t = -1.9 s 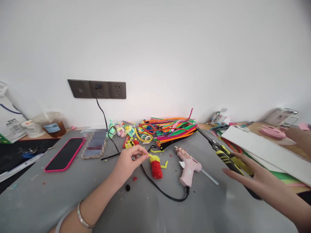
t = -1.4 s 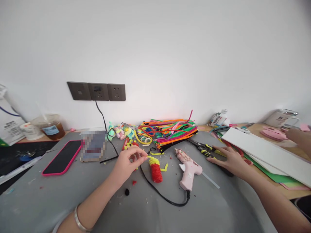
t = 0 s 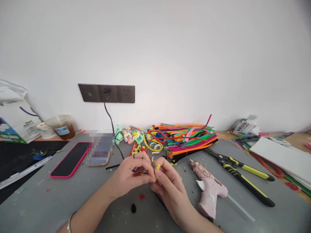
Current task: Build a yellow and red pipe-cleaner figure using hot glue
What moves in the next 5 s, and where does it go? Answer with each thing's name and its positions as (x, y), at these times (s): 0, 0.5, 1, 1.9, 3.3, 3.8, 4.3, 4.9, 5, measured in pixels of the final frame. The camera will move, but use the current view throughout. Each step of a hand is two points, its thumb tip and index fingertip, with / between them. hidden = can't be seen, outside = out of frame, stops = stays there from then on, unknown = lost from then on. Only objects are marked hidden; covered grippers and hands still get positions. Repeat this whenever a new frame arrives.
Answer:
small yellow pipe-cleaner piece: (157, 169) (158, 166) (158, 167) (156, 168) (154, 169) (152, 162) (152, 165) (152, 171) (152, 169)
left hand: (156, 177)/(154, 181) (154, 162)/(149, 168) (158, 172)/(151, 176) (156, 167)/(150, 173) (158, 169)/(152, 177) (153, 160)/(148, 168) (155, 163)/(148, 168) (155, 172)/(148, 177) (155, 169)/(148, 175)
right hand: (157, 168)/(157, 176) (156, 165)/(159, 168) (157, 163)/(156, 169) (159, 163)/(157, 167) (154, 164)/(153, 169) stops

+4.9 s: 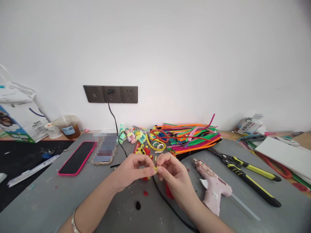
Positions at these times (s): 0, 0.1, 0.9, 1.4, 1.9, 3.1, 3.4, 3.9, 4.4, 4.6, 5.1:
small yellow pipe-cleaner piece: (156, 169) (156, 167) (156, 168) (156, 169) (156, 167) (162, 159) (162, 157) stops
yellow pipe-cleaner head with red hat: (142, 150) (142, 150) (142, 150) (142, 150) (142, 150) (142, 150) (142, 155) (148, 151) (157, 159) stops
left hand: (159, 170)/(152, 175) (159, 168)/(152, 173) (159, 168)/(152, 174) (160, 166)/(151, 174) (158, 164)/(155, 175) (140, 152)/(140, 149) (137, 157)/(138, 153) (148, 155)/(140, 153) (153, 164)/(145, 161) stops
right hand: (157, 166)/(158, 167) (158, 165)/(159, 169) (158, 166)/(154, 172) (155, 169)/(156, 172) (158, 165)/(157, 169) (162, 158)/(164, 160) (162, 157)/(164, 157) (164, 154)/(165, 155) (164, 154)/(164, 157) stops

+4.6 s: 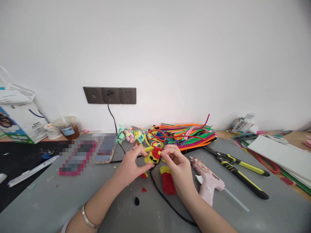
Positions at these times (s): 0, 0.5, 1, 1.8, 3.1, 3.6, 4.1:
pink hot glue gun: (209, 179) (209, 179) (209, 179) (209, 179) hidden (225, 165) (198, 154)
small yellow pipe-cleaner piece: (159, 153) (159, 152) (159, 153) (157, 177) stops
yellow pipe-cleaner head with red hat: (154, 155) (153, 154) (153, 155) (142, 146) (140, 149) (138, 145) (140, 147)
left hand: (151, 163)/(144, 159) (150, 161)/(144, 158) (148, 160)/(144, 158) (146, 148)/(139, 147) (146, 148)/(140, 148) (147, 148)/(140, 142) (150, 152)/(148, 145)
right hand: (161, 152)/(162, 156) (160, 151)/(160, 155) (160, 152)/(161, 157) (161, 172)/(159, 177) unknown

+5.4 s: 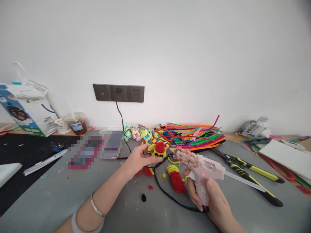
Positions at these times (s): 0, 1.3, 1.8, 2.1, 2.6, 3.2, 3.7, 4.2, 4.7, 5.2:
pink hot glue gun: (202, 170) (197, 170) (197, 170) (198, 170) (197, 170) (207, 177) (201, 175) (200, 175) (201, 175) (201, 178)
yellow pipe-cleaner head with red hat: (159, 150) (161, 153) (161, 153) (161, 153) (159, 151) (163, 156) (162, 154) (163, 155) (162, 154) (159, 150)
left hand: (163, 158)/(161, 149) (164, 163)/(161, 152) (164, 162)/(160, 152) (163, 163)/(160, 152) (163, 160)/(158, 149) (167, 166)/(163, 155) (167, 164)/(162, 155) (166, 165)/(162, 155) (165, 164)/(162, 154) (164, 160)/(159, 151)
right hand: (206, 178)/(187, 180) (197, 178)/(189, 198) (196, 179)/(195, 205) (195, 179)/(195, 205) (197, 177)/(182, 181) (208, 186)/(187, 182) (202, 185)/(188, 192) (199, 184)/(186, 192) (197, 184)/(188, 198) (196, 186)/(195, 203)

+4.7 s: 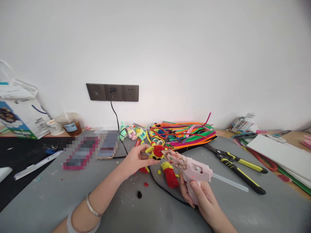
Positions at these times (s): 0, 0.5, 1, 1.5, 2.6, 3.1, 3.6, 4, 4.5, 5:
pink hot glue gun: (192, 170) (193, 172) (222, 175) (212, 176) (214, 178) stops
small yellow pipe-cleaner piece: (159, 172) (159, 172) (159, 172) (159, 172) hidden (177, 156) (159, 142) stops
yellow pipe-cleaner head with red hat: (157, 152) (154, 148) (152, 145) (152, 145) (151, 143) (154, 146) stops
left hand: (159, 162)/(157, 152) (158, 158)/(153, 149) (156, 153)/(151, 145) (155, 152)/(151, 144) (155, 150)/(151, 143) (155, 151)/(154, 146) (157, 153)/(155, 146) stops
right hand: (189, 178)/(182, 192) (189, 180)/(188, 196) (221, 173)/(208, 183) (211, 179)/(222, 207) (166, 170)/(162, 175) (175, 155)/(181, 160) (160, 140)/(161, 143) (160, 141)/(161, 145) stops

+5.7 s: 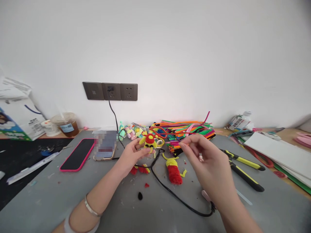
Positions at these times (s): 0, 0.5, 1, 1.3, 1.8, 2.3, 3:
small yellow pipe-cleaner piece: (150, 137) (142, 132) (144, 137) (152, 144) (155, 148) stops
yellow pipe-cleaner head with red hat: (149, 142) (141, 138) (143, 141) (150, 146) (152, 150) stops
left hand: (153, 148)/(150, 141) (146, 142)/(143, 141) (149, 143)/(146, 141) (155, 151)/(150, 145) (156, 155)/(151, 146) stops
right hand: (182, 144)/(181, 149) (172, 208)/(185, 231) (177, 207)/(183, 228) (179, 162)/(180, 159) (158, 149)/(162, 134) (159, 148)/(167, 132) (159, 148)/(171, 130)

